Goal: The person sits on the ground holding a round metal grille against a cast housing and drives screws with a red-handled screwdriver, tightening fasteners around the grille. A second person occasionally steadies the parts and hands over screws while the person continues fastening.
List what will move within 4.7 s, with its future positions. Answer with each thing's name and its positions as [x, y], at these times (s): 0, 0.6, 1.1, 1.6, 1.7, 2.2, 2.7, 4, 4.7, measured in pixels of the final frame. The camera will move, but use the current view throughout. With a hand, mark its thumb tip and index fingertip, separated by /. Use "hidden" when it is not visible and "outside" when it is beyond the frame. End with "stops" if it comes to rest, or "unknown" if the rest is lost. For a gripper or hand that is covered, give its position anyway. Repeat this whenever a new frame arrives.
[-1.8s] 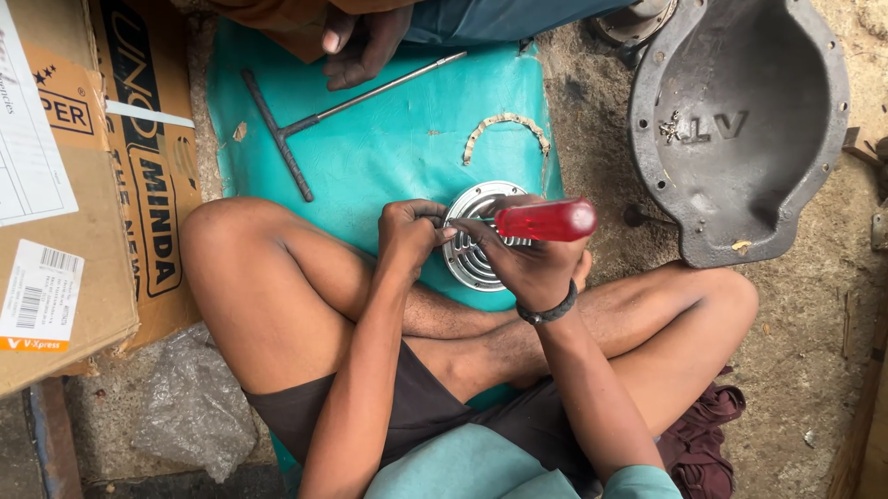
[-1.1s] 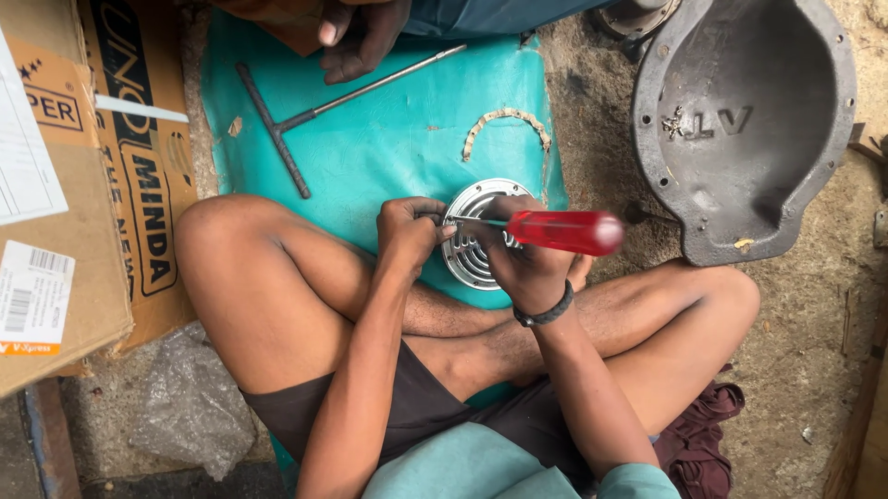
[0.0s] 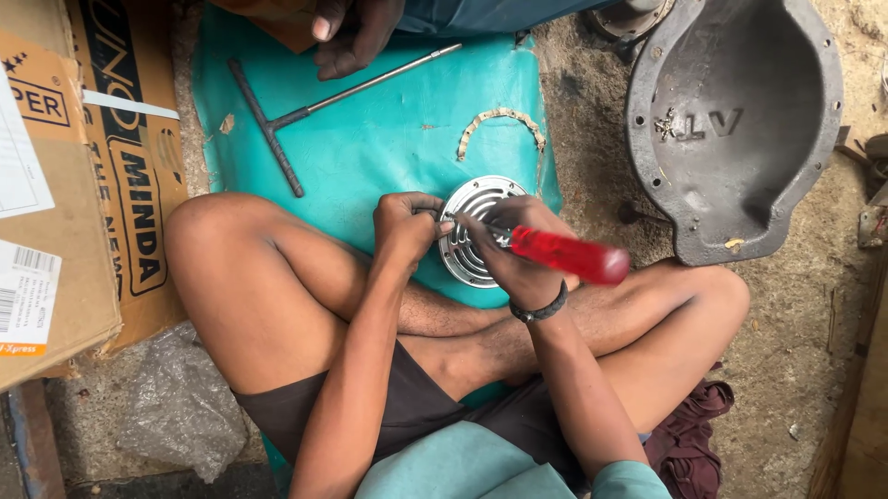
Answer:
red-handled screwdriver: [538, 245] [322, 241] [627, 215] [579, 229] [581, 227] [557, 243] [546, 222] [549, 212] [547, 257]
right hand: [469, 224]/[495, 222] [413, 250]/[381, 224] [526, 210]/[527, 209] [515, 220]/[508, 214] [510, 217]/[508, 218] [498, 225]/[497, 218] [466, 221]/[484, 208] [484, 216]/[475, 196] [468, 231]/[495, 202]

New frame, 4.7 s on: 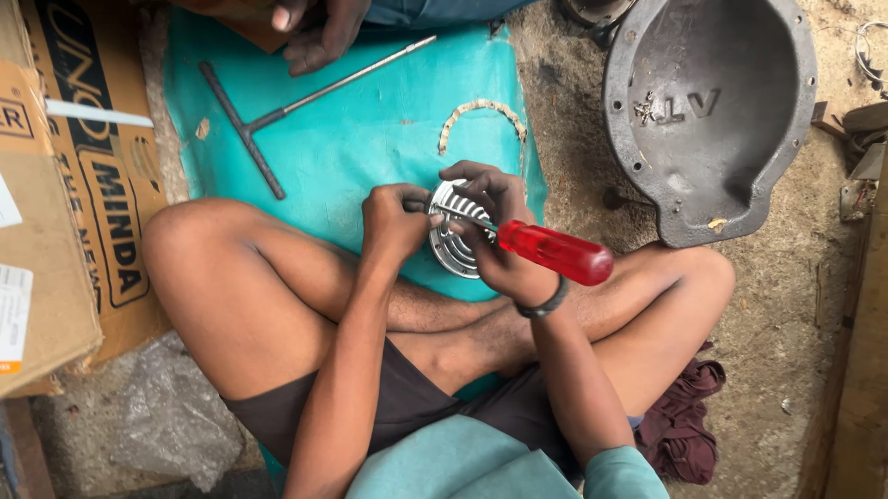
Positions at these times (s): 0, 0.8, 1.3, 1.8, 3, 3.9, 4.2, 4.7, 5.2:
red-handled screwdriver: [526, 241] [524, 259] [538, 219] [517, 208] [682, 84] [681, 79] [689, 88] stops
right hand: [446, 221]/[472, 190] [435, 233]/[463, 187] [458, 218]/[455, 210] [439, 202]/[470, 204] [665, 113]/[688, 98] [661, 119]/[688, 102] [650, 147]/[654, 134] [650, 122]/[654, 113] [554, 186]/[550, 176]

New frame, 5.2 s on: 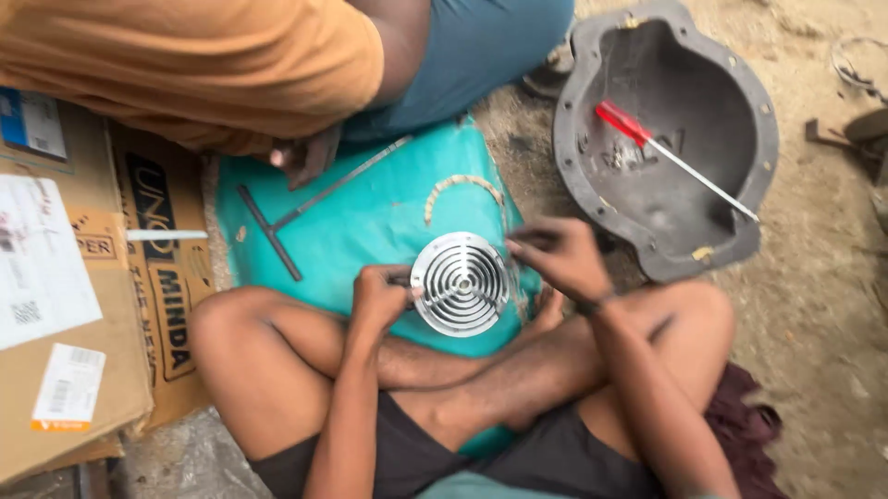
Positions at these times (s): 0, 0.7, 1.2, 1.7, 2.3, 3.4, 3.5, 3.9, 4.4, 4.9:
right hand: [512, 245]/[510, 238] [459, 242]/[461, 234] [457, 243]/[464, 236] [557, 184]/[561, 175] [618, 170]/[603, 150] [469, 330]/[464, 323] [462, 333]/[454, 324] [449, 335]/[445, 327] [444, 334]/[445, 328] [443, 335]/[456, 334]

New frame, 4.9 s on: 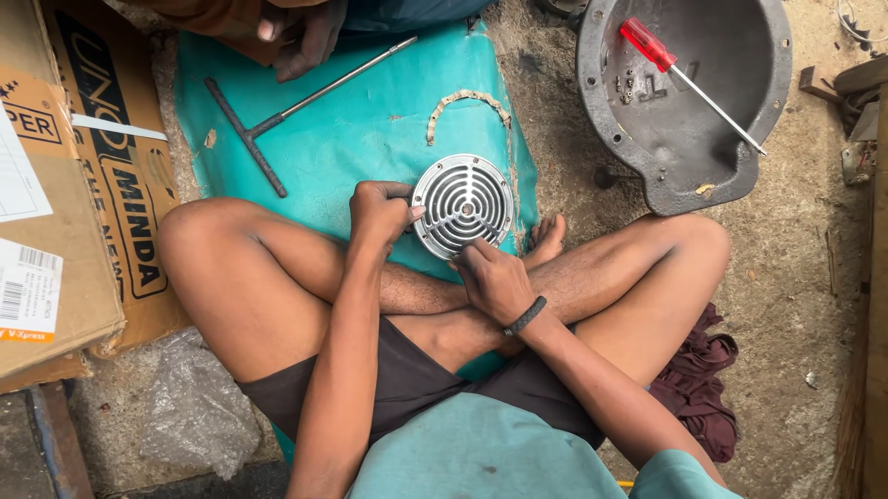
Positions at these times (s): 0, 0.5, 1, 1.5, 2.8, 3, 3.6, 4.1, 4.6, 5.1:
red-handled screwdriver: [672, 67] [672, 67] [672, 67] hidden [597, 149] [595, 154] [597, 156] [578, 205] [562, 229] [581, 149]
right hand: [454, 263]/[469, 262] [466, 291]/[454, 258] [675, 136]/[684, 121] [790, 69]/[789, 66] [523, 141]/[527, 140] [521, 145]/[524, 143] [521, 146]/[524, 143] [515, 165]/[512, 161] [516, 181]/[498, 171] [515, 149]/[511, 135]

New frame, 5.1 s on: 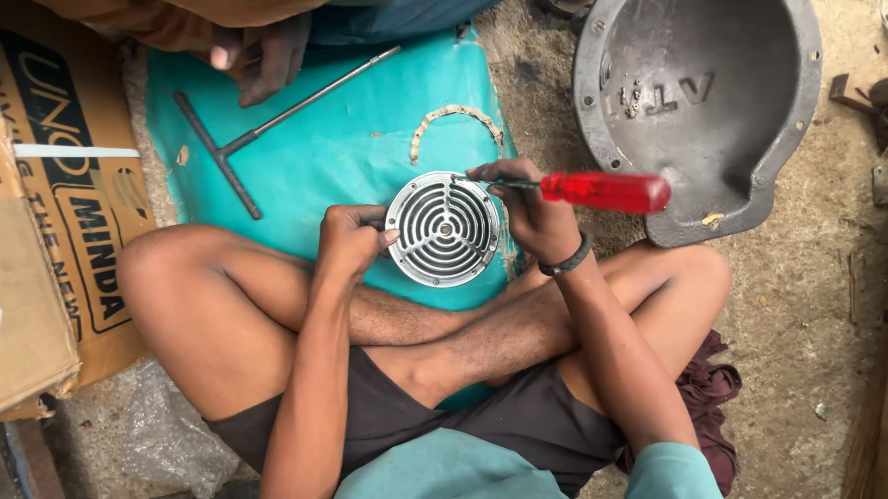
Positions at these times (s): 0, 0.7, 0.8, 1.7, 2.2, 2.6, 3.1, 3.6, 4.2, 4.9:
red-handled screwdriver: [569, 187] [556, 153] [560, 165] [538, 164] [541, 182] [646, 147] [550, 293] [534, 302] [532, 308] [508, 320]
right hand: [496, 186]/[491, 173] [482, 172]/[475, 156] [489, 177]/[486, 174] [472, 181]/[468, 151] [462, 187]/[496, 179] [545, 159]/[544, 166] [476, 293]/[479, 297] [465, 302]/[466, 298] [461, 306]/[467, 302] [439, 310]/[452, 298]

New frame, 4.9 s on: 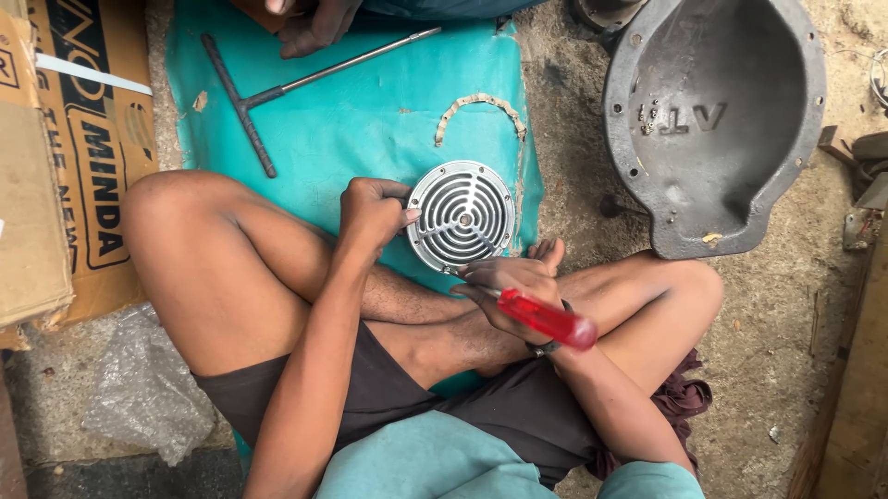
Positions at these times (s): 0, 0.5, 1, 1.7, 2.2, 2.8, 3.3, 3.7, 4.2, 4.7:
red-handled screwdriver: [526, 308] [584, 319] [842, 183] [698, 66] [691, 55] [695, 51] [746, 55] [451, 148] [404, 140] [407, 144]
right hand: [457, 291]/[473, 280] [492, 288]/[504, 277] [773, 199]/[761, 193] [665, 108]/[676, 104] [659, 103]/[670, 101] [667, 106]/[682, 113] [729, 107]/[731, 110] [481, 177]/[487, 164] [433, 161]/[441, 151] [443, 164]/[444, 153]

